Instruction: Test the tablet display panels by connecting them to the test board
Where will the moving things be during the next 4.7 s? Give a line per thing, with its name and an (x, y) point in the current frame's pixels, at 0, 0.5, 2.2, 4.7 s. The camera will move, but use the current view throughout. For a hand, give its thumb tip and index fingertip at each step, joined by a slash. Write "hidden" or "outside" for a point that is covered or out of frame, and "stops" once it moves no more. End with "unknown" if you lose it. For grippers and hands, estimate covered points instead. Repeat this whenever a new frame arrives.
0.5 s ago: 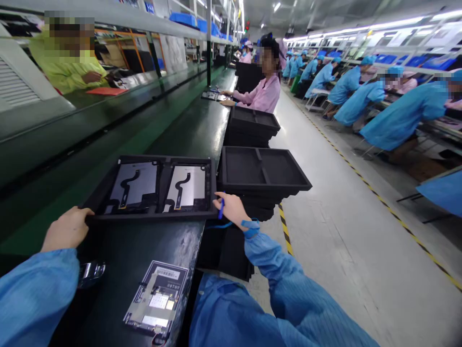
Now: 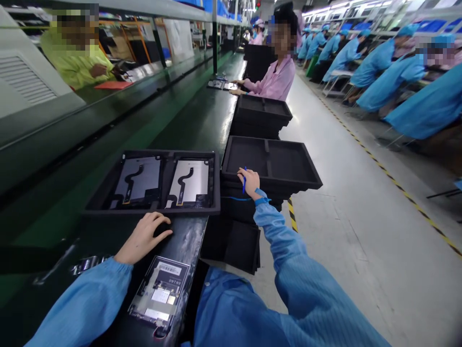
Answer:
tablet display panel with flex cable: (190, 183) (190, 183) (190, 183) outside
blue pen: (245, 181) (265, 183) (238, 270) (186, 276)
left hand: (174, 230)/(171, 225) (176, 227)/(170, 225) outside outside
right hand: (239, 175)/(237, 175) (255, 182)/(258, 171) (235, 267)/(234, 257) (170, 274)/(166, 260)

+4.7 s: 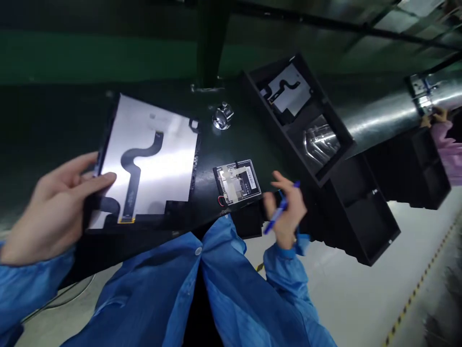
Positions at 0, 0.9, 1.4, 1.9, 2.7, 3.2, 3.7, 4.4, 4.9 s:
tablet display panel with flex cable: (148, 164) (159, 162) (159, 160) (158, 162) (173, 160) (173, 160) (173, 160) (173, 160) (196, 150)
blue pen: (281, 208) (207, 207) (211, 204) (183, 148) (249, 177) (249, 176) (245, 175) (223, 190) (260, 184)
small test circuit board: (237, 183) (237, 183) (237, 183) (237, 183) (234, 174) (233, 175) (234, 174) (236, 179) (236, 179)
left hand: (125, 181)/(117, 159) (145, 196)/(131, 158) (145, 191)/(136, 158) (144, 190)/(135, 158) (206, 173)/(212, 169) (211, 176)/(215, 174) (212, 175)/(215, 174) (149, 200)/(138, 170) (174, 193)/(194, 186)
right hand: (271, 193)/(276, 183) (173, 191)/(187, 204) (177, 188)/(191, 201) (159, 141)/(169, 139) (235, 165)/(239, 153) (237, 165)/(237, 158) (228, 169)/(233, 159) (206, 199)/(201, 171) (237, 174)/(234, 144)

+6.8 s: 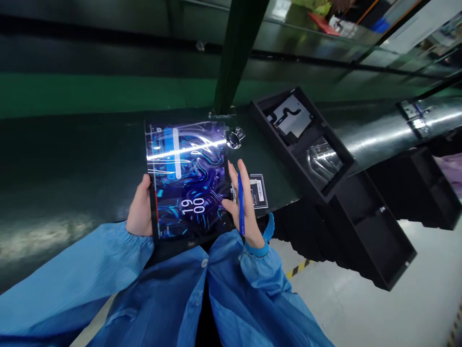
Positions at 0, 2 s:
tablet display panel with flex cable: (189, 180) (201, 192)
blue pen: (241, 204) (240, 176)
left hand: (150, 174)/(175, 172) (166, 182)/(180, 186)
right hand: (220, 199)/(240, 161) (196, 166)/(209, 175)

